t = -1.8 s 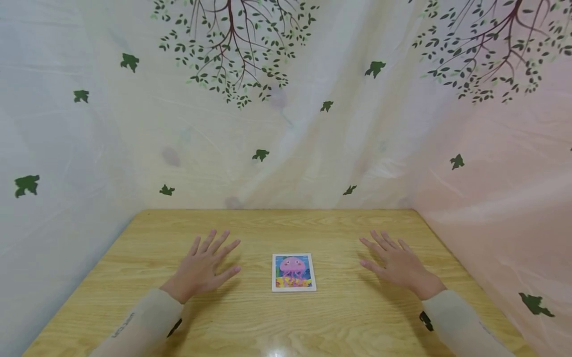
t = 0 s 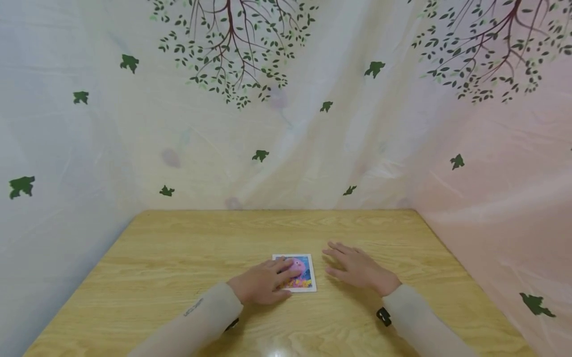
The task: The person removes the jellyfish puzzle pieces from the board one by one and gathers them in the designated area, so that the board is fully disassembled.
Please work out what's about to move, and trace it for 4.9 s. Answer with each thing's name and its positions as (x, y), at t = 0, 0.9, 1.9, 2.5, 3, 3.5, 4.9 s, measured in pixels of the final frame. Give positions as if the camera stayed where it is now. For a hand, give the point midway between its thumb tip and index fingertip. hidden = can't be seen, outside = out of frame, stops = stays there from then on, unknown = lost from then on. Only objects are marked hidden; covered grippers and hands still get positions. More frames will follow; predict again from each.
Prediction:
blue corner puzzle piece with pink patch: (304, 262) (304, 262) (305, 261) (305, 260) (305, 259) (310, 255) (373, 257)
right hand: (326, 259) (310, 263) (308, 263) (308, 261) (304, 260) (311, 256) (372, 256)

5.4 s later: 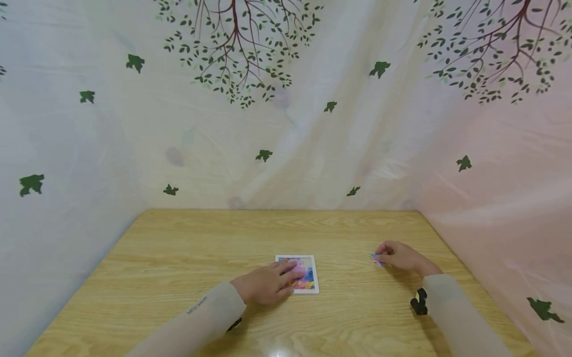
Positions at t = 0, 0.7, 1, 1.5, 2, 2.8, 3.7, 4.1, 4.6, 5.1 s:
pink jellyfish-eyes puzzle piece: (296, 262) (296, 262) (296, 262) (296, 262) (296, 262) (294, 263) (294, 261) (294, 260) (313, 255) (350, 253)
right hand: (376, 257) (354, 248) (336, 253) (310, 259) (302, 263) (299, 264) (296, 259) (295, 258) (315, 254) (349, 250)

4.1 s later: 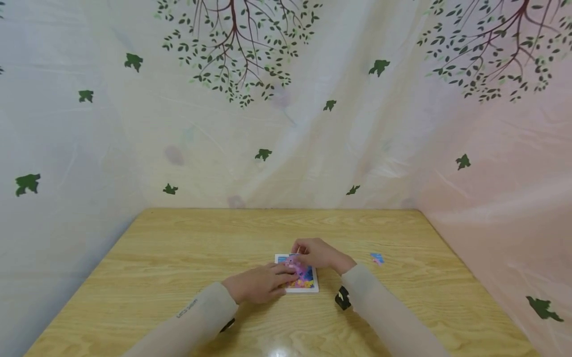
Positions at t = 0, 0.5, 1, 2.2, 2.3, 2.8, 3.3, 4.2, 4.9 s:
pink jellyfish-eyes puzzle piece: (294, 259) (313, 254) (349, 251) (360, 257) stops
right hand: (295, 257) (315, 252) (349, 249) (361, 255) (361, 255) (355, 250) (337, 254) (290, 259) (286, 262)

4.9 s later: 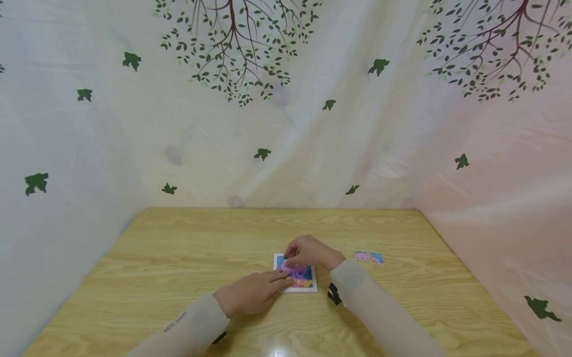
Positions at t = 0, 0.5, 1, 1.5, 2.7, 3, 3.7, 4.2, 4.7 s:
blue and pink corner puzzle piece: (281, 261) (281, 261) (281, 260) (282, 260) (342, 254) stops
right hand: (285, 262) (285, 262) (284, 260) (284, 258) (344, 251) (346, 252) (346, 251) (344, 249) (339, 253)

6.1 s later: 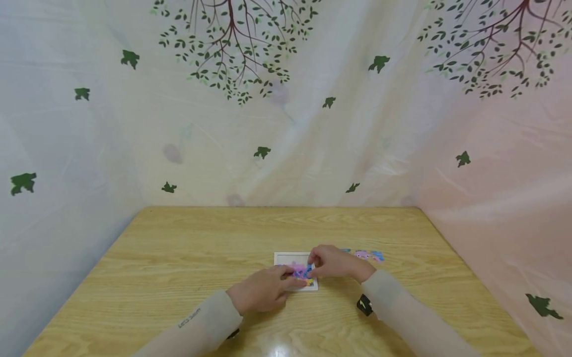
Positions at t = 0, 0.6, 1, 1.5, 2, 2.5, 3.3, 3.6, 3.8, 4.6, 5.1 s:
pink and dark blue edge puzzle piece: (307, 270) (307, 268) (307, 267) (307, 267) (307, 262) (332, 261) (379, 265) (379, 268) stops
right hand: (309, 270) (309, 268) (309, 269) (308, 268) (310, 261) (333, 258) (381, 264) (382, 268) (381, 268) (377, 264) (353, 259)

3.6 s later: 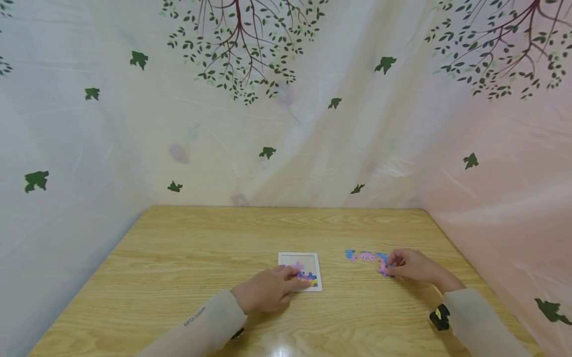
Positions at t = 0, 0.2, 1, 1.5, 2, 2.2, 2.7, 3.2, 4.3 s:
right hand: (387, 270) (387, 270) (382, 265) (358, 260) (328, 262) (318, 264) (302, 268) stops

